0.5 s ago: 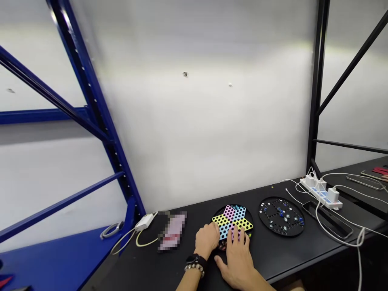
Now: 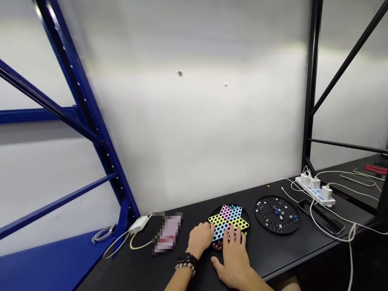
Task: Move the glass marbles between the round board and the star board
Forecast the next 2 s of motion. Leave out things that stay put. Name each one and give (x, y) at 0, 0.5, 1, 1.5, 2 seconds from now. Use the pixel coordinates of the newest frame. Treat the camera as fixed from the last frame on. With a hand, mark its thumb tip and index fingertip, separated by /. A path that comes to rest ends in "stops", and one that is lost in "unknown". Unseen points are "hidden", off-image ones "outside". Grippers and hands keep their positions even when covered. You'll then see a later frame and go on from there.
right hand: (212, 258)/(225, 230) (215, 255)/(224, 231) (227, 222)/(221, 225) unknown

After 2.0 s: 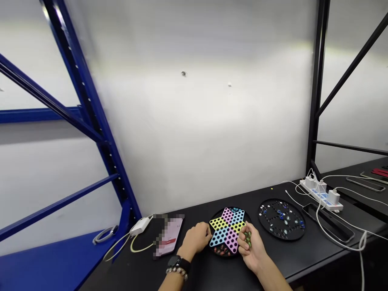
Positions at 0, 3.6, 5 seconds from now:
left hand: (208, 235)/(209, 236) (257, 231)/(251, 220) (216, 239)/(212, 228)
right hand: (244, 221)/(245, 232) (246, 212)/(246, 218) (242, 215)/(242, 216)

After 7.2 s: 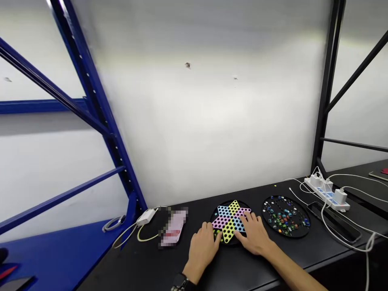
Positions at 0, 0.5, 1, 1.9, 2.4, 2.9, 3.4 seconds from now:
left hand: (216, 230)/(212, 232) (220, 222)/(218, 221) (217, 226)/(218, 224) (256, 216)/(255, 215) (233, 247)/(233, 223) (228, 265)/(228, 251) (229, 264)/(228, 251)
right hand: (236, 230)/(239, 219) (232, 248)/(234, 230) (233, 246)/(235, 232) (249, 208)/(239, 217) (272, 204)/(272, 208) (251, 265)/(248, 234) (251, 264)/(248, 233)

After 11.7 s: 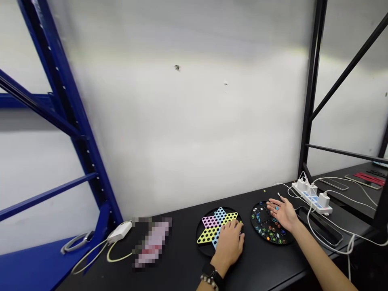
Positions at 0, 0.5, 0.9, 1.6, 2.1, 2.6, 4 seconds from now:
left hand: (242, 232)/(244, 227) (236, 221)/(241, 218) (229, 229)/(233, 229) (229, 231)/(233, 232) stops
right hand: (279, 197)/(273, 199) (272, 215)/(274, 216) (271, 216)/(269, 215) (259, 216)/(263, 219) (255, 219)/(255, 219) (263, 201)/(260, 205) (254, 223)/(255, 223)

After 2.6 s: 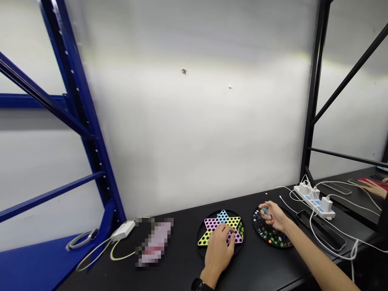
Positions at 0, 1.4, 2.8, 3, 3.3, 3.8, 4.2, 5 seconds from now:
multicolored star board with black base: (221, 230) (222, 230) (222, 231) (221, 230) (221, 230) (222, 235) (224, 239) (225, 239)
handful of light blue glass marbles: (266, 212) hidden (252, 213) (245, 216) hidden hidden hidden hidden
left hand: (231, 233)/(235, 235) (231, 233)/(235, 236) (230, 233)/(235, 236) (231, 234)/(235, 236) (231, 235)/(235, 238) (233, 244)/(235, 250) (234, 246)/(236, 254) (235, 246)/(237, 254)
right hand: (264, 203)/(261, 207) (255, 225)/(256, 225) (256, 201)/(247, 203) (246, 202)/(239, 205) (235, 197)/(238, 207) (225, 202)/(232, 211) (233, 198)/(240, 208) (230, 210)/(236, 217)

